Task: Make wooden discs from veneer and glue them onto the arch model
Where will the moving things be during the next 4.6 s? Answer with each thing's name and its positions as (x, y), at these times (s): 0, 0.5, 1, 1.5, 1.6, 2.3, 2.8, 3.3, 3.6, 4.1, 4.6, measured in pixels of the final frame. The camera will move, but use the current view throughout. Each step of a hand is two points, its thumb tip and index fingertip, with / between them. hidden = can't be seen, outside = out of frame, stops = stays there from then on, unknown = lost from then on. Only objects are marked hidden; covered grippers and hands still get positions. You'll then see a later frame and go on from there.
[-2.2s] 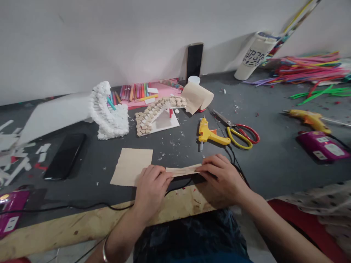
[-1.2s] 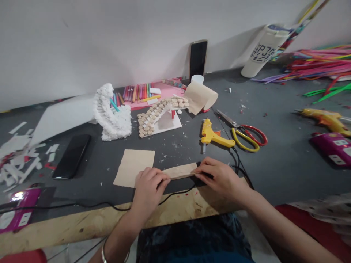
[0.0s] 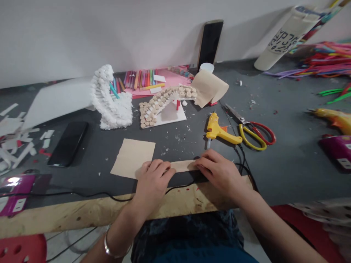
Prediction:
left hand: (168, 173)/(174, 173) (171, 171)/(173, 173) (172, 170)/(172, 172) (170, 166)/(165, 171) (169, 165)/(163, 170) (165, 163)/(167, 164) (173, 167)/(171, 168) (171, 166)/(170, 167) (172, 172)/(171, 172) (173, 166)/(171, 171) (173, 166)/(171, 171)
right hand: (201, 164)/(196, 166) (193, 172)/(191, 167) (192, 166)/(191, 168) (195, 162)/(197, 164) (196, 161)/(199, 163) (196, 159)/(199, 160) (192, 162)/(195, 165) (192, 163)/(195, 165) (193, 164)/(195, 166) (192, 162)/(195, 165) (187, 163)/(192, 166)

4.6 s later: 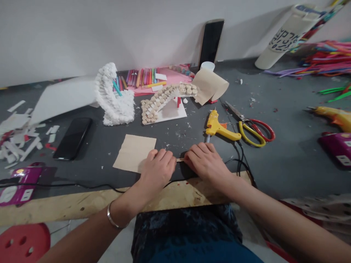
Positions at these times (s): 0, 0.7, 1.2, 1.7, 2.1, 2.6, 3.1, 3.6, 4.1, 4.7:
beige wood veneer strip: (180, 160) (180, 159) (179, 156) (175, 133) (172, 132) (170, 137) (170, 137) (169, 132) (172, 133) (172, 133)
left hand: (173, 160)/(171, 165) (171, 159)/(168, 161) (168, 157)/(169, 161) (167, 138)/(169, 140) (164, 134)/(165, 137) (158, 138)/(164, 142) unknown
right hand: (187, 158)/(191, 161) (191, 156)/(195, 157) (190, 152)/(192, 155) (187, 129)/(186, 131) (185, 131)/(185, 132) (182, 135)/(181, 137) (181, 135)/(180, 137) (179, 132)/(179, 133) (180, 129)/(184, 125) (177, 132)/(178, 134)

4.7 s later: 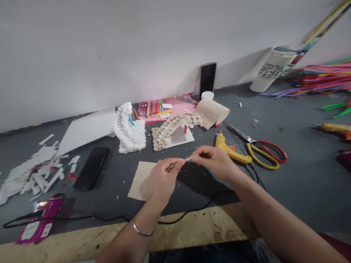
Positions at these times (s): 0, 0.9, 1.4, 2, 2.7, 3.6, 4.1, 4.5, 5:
beige wood veneer strip: (186, 160) (183, 164) (181, 167) (183, 170) (187, 170) (184, 161) (193, 171) (185, 160) (184, 158)
left hand: (181, 161)/(181, 162) (186, 164)/(184, 162) (187, 165)/(187, 164) (190, 169)/(189, 169) (193, 169)/(191, 170) (185, 161)/(184, 163) (192, 171)/(193, 168) (185, 161)/(183, 164) (185, 160)/(182, 162)
right hand: (191, 159)/(191, 160) (190, 161)/(191, 164) (191, 162)/(193, 164) (192, 166)/(195, 168) (192, 171)/(195, 169) (189, 160)/(189, 162) (197, 172)/(195, 175) (187, 161)/(189, 164) (187, 160)/(187, 161)

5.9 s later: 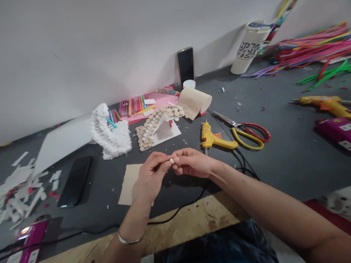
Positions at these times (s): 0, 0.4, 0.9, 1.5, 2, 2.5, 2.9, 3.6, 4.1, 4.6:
left hand: (170, 161)/(172, 158) (167, 157)/(166, 159) (169, 159)/(166, 163) (170, 159)/(171, 160) (169, 160)/(169, 163) (170, 160)/(171, 160) (169, 158)/(166, 160) (170, 158)/(168, 161) (167, 158)/(167, 163) (168, 162)/(169, 160)
right hand: (172, 160)/(174, 164) (170, 157)/(170, 158) (170, 160)/(171, 160) (174, 159)/(174, 158) (174, 159)/(175, 161) (172, 160)/(176, 164) (170, 161)/(171, 160) (174, 162)/(173, 160) (175, 158)/(175, 157) (172, 163)/(174, 165)

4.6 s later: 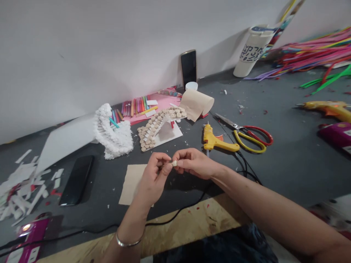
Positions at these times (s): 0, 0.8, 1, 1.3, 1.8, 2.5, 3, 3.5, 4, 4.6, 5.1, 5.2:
beige wood veneer strip: (174, 164) (169, 159) (170, 159) (172, 159) (172, 156) (172, 161) (171, 161) (173, 161) (171, 160) (176, 166) stops
left hand: (170, 163)/(170, 161) (169, 160)/(167, 161) (171, 159)/(167, 164) (169, 159)/(170, 163) (170, 159)/(168, 160) (171, 161)/(173, 159) (173, 162)/(172, 162) (171, 162)/(173, 159) (171, 162)/(171, 161) (173, 166)/(177, 162) (176, 166)/(180, 163) (176, 166)/(180, 164)
right hand: (174, 164)/(175, 166) (173, 161)/(171, 159) (173, 161)/(172, 160) (174, 162)/(174, 160) (174, 159)/(175, 157) (173, 162)/(175, 165) (171, 160)/(174, 167) (173, 159)/(175, 166) (172, 160)/(174, 165) (177, 165)/(176, 171) stops

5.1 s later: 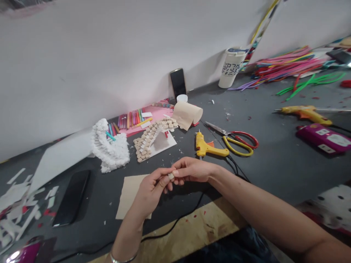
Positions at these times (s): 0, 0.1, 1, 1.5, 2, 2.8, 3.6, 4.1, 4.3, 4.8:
beige wood veneer strip: (171, 176) (171, 176) (170, 174) (168, 173) (171, 169) (166, 168) (162, 165) (160, 163) (164, 165) (153, 164)
small yellow hot glue gun: (206, 148) (206, 148) (206, 148) (206, 148) (206, 148) (206, 148) (203, 147) (205, 141) (203, 141) (187, 171)
left hand: (171, 175)/(175, 172) (171, 175)/(175, 173) (168, 174)/(171, 173) (170, 175)/(169, 174) (170, 172)/(169, 170) (169, 168)/(166, 171) (163, 166)/(164, 165) (160, 166)/(161, 164) (163, 168)/(165, 167) (154, 165)/(155, 163)
right hand: (173, 175)/(172, 181) (173, 175)/(172, 180) (171, 175)/(174, 178) (169, 172)/(172, 178) (169, 166)/(171, 176) (166, 168)/(165, 166) (206, 150)/(202, 142) (205, 149)/(203, 144) (191, 152)/(194, 149) (177, 177)/(187, 180)

